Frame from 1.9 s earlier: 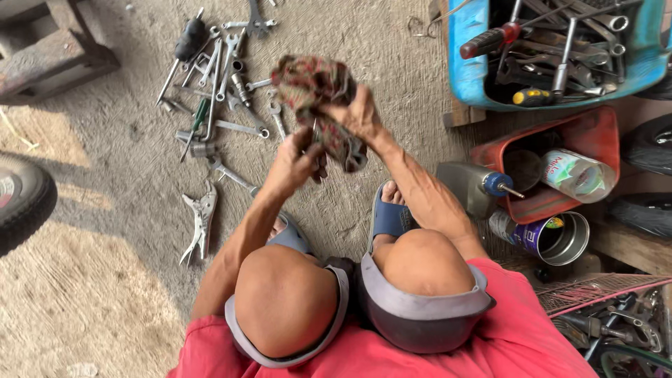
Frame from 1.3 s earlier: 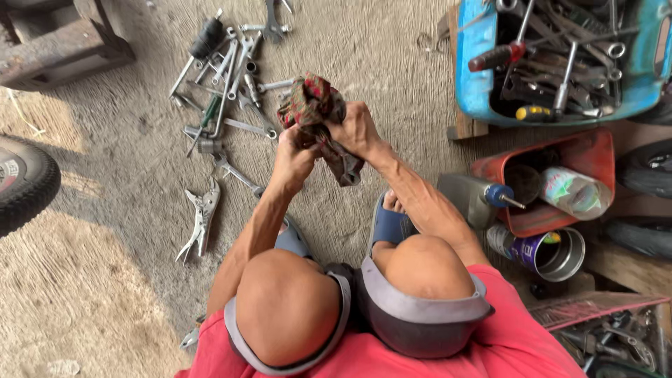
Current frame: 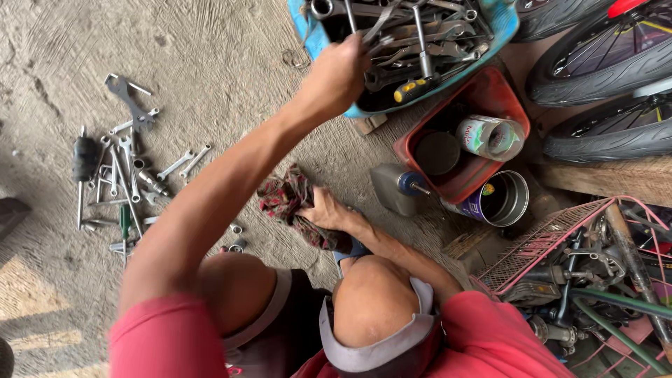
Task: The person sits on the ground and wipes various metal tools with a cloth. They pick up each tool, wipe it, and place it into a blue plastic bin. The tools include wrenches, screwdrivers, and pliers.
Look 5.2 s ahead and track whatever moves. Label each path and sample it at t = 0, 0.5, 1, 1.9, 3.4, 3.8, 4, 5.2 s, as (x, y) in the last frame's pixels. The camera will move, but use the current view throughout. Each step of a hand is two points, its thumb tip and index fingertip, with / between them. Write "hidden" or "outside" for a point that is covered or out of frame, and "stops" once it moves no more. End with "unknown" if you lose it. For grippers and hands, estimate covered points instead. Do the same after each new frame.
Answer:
red patterned rag: (292, 204) (316, 219) (308, 197) (309, 207) (260, 118) (239, 164) (245, 167) (254, 175)
long silver wrench: (376, 26) (428, 19) stops
screwdriver with thick red and black handle: hidden (395, 23) (408, 56) stops
pair of large wrenches: hidden (205, 206) (205, 206) (212, 215) (215, 202) (248, 212) (242, 218) (239, 168)
left hand: (361, 58)/(356, 49) (377, 52)/(387, 16) (160, 174)/(151, 177) (221, 222)/(217, 223) (218, 215)/(222, 213) (249, 213)/(220, 198) (241, 210)/(243, 211) (218, 210)/(213, 201)
right hand: (297, 209)/(302, 195) (292, 207)/(295, 186) (310, 224)/(306, 190) (322, 242)/(316, 200) (252, 121)/(250, 125) (255, 156)/(259, 145) (250, 153)/(265, 162) (256, 188)/(259, 184)

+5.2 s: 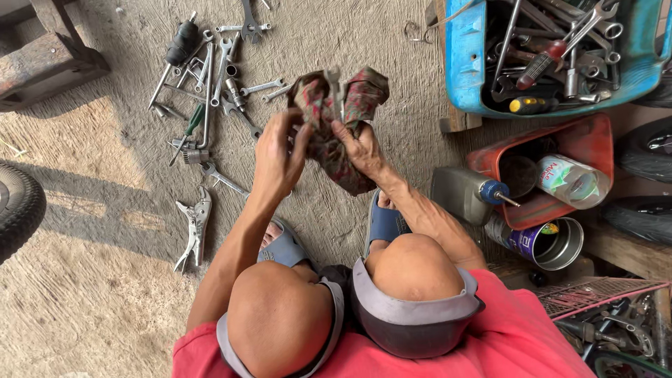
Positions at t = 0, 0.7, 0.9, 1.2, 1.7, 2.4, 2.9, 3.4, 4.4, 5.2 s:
red patterned rag: (338, 118) (360, 82) (358, 153) (386, 183) (384, 182) (372, 163) (387, 181) (325, 114) (326, 122) (346, 141)
pair of large wrenches: (334, 103) (321, 92) (315, 37) (489, 15) (564, 16) (564, 16) (564, 16) (564, 16) (564, 16) hidden
pair of small silver wrenches: (269, 89) (269, 89) (269, 89) (269, 89) (269, 89) (282, 88) (290, 91) hidden hidden (336, 105)
left hand: (309, 132)/(303, 122) (325, 86)/(332, 76) (323, 13)/(332, 14) (514, 4)/outside (255, 18)/(265, 19) (263, 88)/(268, 77) (280, 107)/(276, 98) (330, 140)/(328, 123) (320, 142)/(322, 119) (336, 102)/(338, 88)
right hand: (337, 129)/(336, 129) (340, 133)/(339, 115) (371, 176)/(371, 161) (390, 185)/(398, 182) (385, 197)/(409, 172) (376, 201)/(388, 150) (394, 203)/(389, 168) (329, 114)/(343, 71) (322, 110)/(317, 99) (341, 120)/(349, 88)

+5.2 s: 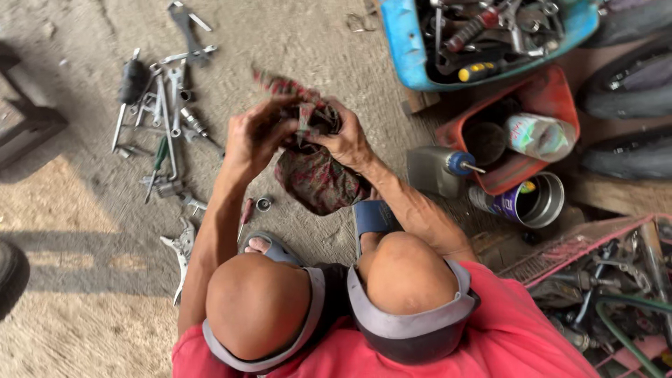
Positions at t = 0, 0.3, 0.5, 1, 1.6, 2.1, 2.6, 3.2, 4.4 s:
red patterned rag: (313, 155) (334, 158) (356, 175) (352, 192) (342, 202) (315, 164) (295, 80) (292, 150) (354, 180)
pair of small silver wrenches: (294, 124) (313, 115) (359, 14) hidden hidden hidden hidden hidden hidden
silver combination wrench: (175, 103) (175, 103) (175, 103) (175, 103) (175, 103) (209, 154) (212, 140) (243, 115) hidden
left hand: (293, 122)/(293, 107) (304, 107)/(305, 98) (373, 24)/(360, 28) (163, 50)/(155, 43) (174, 120)/(169, 121) (218, 178)/(220, 176) (221, 169)/(227, 171) (242, 113)/(243, 111) unknown
right hand: (303, 137)/(305, 104) (340, 139)/(346, 116) (360, 157)/(364, 139) (362, 181)/(373, 153) (350, 225)/(350, 181) (319, 175)/(322, 153) (274, 100)/(272, 87) (280, 139)/(276, 131) (347, 186)/(356, 180)

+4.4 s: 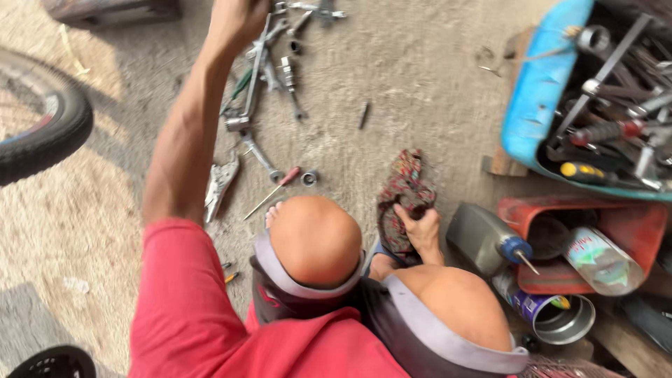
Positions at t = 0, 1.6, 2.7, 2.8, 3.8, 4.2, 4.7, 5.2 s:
red patterned rag: (405, 205) (362, 162) (408, 172) (405, 174) (424, 51) (363, 154) stops
driver with bulky black grip: (250, 21) (250, 21) (250, 21) (250, 21) (314, 98) (348, 128) (335, 191) (336, 161)
right hand: (397, 207)/(407, 205) (368, 161)/(368, 143) (413, 183)/(424, 171) (413, 186)/(425, 176) (420, 55)/(442, 53) (380, 143)/(369, 88) (343, 141)/(305, 151) (375, 119)/(368, 99)

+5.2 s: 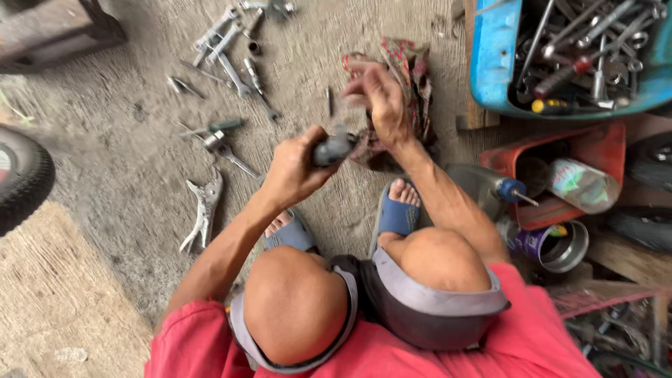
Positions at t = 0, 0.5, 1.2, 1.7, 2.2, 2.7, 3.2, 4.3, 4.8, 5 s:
red patterned rag: (397, 97) (370, 112) (439, 154) (385, 165) (357, 165) (295, 70) (389, 74) (360, 139) (409, 144) (402, 149)
driver with bulky black grip: (331, 150) (296, 94) outside (559, 3) (579, 10) (599, 17) stops
green-handled screwdriver: (224, 126) (224, 126) (224, 126) (224, 126) (226, 124) (266, 108) (331, 84) (359, 133) outside outside
left hand: (339, 168)/(329, 150) (303, 99)/(311, 78) (571, 16)/outside unknown
right hand: (364, 98)/(351, 84) (368, 124)/(370, 95) (407, 167)/(429, 130) (390, 202)/(398, 153) (385, 186)/(389, 158) (311, 102)/(330, 62) (372, 86)/(369, 69) (342, 145)/(334, 131) (398, 155)/(409, 134) (398, 167)/(410, 141)

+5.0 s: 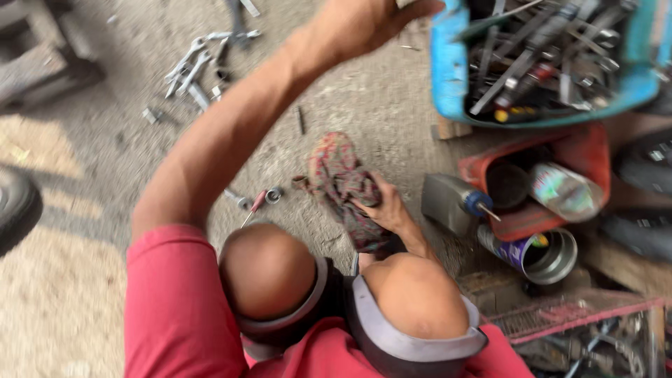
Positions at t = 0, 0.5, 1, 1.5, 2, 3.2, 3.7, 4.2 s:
red patterned rag: (343, 189) (334, 198) (330, 198) (333, 201) (319, 219) (289, 154) (274, 153) (282, 158)
bunch of small combination wrenches: (187, 67) (187, 67) (192, 80) (169, 60) (236, 121) hidden hidden hidden
right hand: (351, 201)/(361, 173) (345, 206)/(362, 179) (344, 207)/(360, 184) (347, 209)/(363, 183) (310, 169)/(312, 138) (306, 164)/(307, 123) (272, 159)/(274, 130) (276, 169)/(268, 157)

